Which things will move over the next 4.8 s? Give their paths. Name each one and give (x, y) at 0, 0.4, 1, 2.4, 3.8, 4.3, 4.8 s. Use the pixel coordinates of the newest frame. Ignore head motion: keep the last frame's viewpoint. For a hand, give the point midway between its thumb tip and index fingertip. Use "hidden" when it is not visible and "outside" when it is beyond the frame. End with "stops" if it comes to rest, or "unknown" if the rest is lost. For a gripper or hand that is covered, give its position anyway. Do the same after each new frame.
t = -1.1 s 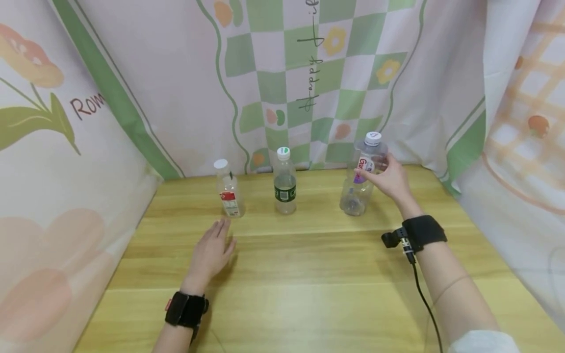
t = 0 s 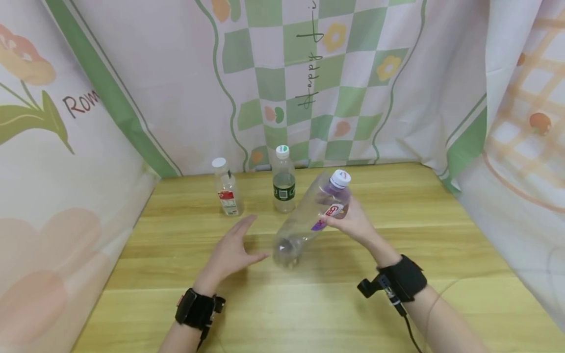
large clear bottle with purple label: (311, 220) (295, 225) (300, 228) (298, 229) stops
white cap with purple logo: (340, 178) (331, 189) (335, 196) (336, 203) stops
left hand: (274, 234) (282, 240) (294, 243) (290, 243) stops
right hand: (335, 202) (319, 209) (320, 213) (348, 204) stops

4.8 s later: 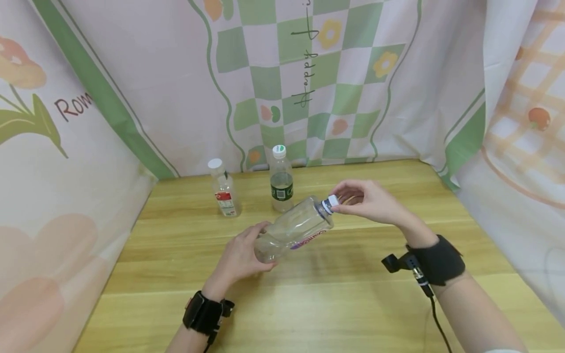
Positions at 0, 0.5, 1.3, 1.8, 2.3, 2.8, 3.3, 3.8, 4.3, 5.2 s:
large clear bottle with purple label: (294, 230) (294, 229) (293, 229) (293, 227) (288, 225) (291, 225) (301, 217) (345, 179) (353, 173) (355, 173)
white cap with purple logo: (332, 202) (345, 219) (347, 250) stops
right hand: (345, 204) (353, 222) (355, 253) (348, 242) (327, 218) (323, 209) (336, 196) (371, 157) (375, 150) (376, 148)

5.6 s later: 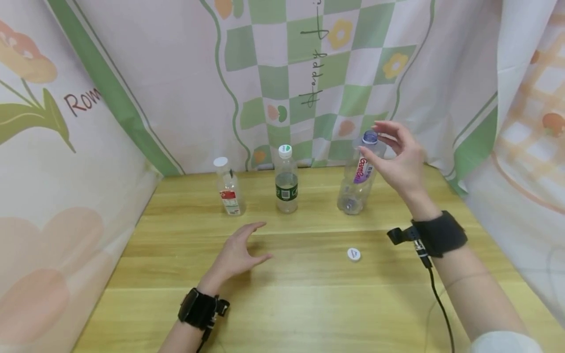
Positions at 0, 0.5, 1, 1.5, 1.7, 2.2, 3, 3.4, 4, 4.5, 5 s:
clear bottle with green label: (286, 182) (286, 182) (285, 182) (288, 182) (287, 186) (279, 215) (290, 230) (294, 232) (293, 231) stops
white cap with green logo: (285, 151) (285, 151) (285, 151) (291, 150) (292, 152) (290, 182) (328, 206) (335, 211) (335, 209) (332, 207) (329, 206)
right hand: (379, 139) (319, 164) (300, 168) (302, 171) (302, 174) (295, 204) (311, 223) (319, 224) (341, 199) (339, 211) (333, 207)

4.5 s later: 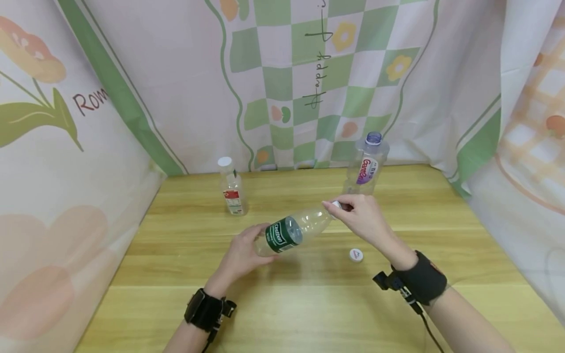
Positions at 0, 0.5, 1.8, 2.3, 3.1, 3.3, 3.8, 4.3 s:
clear bottle with green label: (294, 230) (292, 230) (285, 223) stops
white cap with green logo: (335, 207) (332, 206) (331, 220) (316, 243) (316, 248) stops
right hand: (342, 211) (336, 207) (338, 222) (323, 248) (323, 253) (323, 249) (320, 210) (315, 209)

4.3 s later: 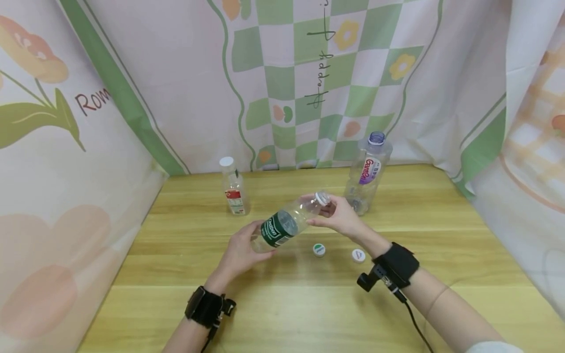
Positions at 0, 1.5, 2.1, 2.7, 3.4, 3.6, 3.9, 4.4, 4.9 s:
clear bottle with green label: (288, 223) (302, 183) stops
left hand: (283, 238) (274, 236) (272, 235) (264, 232) (235, 197) (241, 191) (249, 189) (250, 190) (251, 198)
right hand: (317, 210) (315, 166) (313, 165) (334, 183) (346, 227) (345, 232) (345, 238) (345, 241) (342, 237)

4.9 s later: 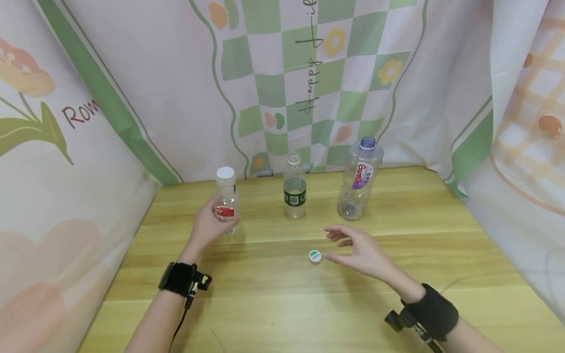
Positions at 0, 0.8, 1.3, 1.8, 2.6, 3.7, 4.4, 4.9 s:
small clear bottle with red label: (227, 204) (268, 238) (277, 244) (277, 244) (276, 244) (249, 227) (226, 222) (221, 222)
plain white cap: (225, 175) (293, 218) (306, 227) (308, 227) (306, 226) (305, 219) (276, 242) (274, 250)
left hand: (245, 206) (275, 240) (283, 245) (284, 246) (283, 246) (261, 234) (244, 227) (240, 226)
right hand: (337, 242) (327, 223) (317, 220) (319, 227) (317, 224) (314, 221) (285, 245) (284, 253)

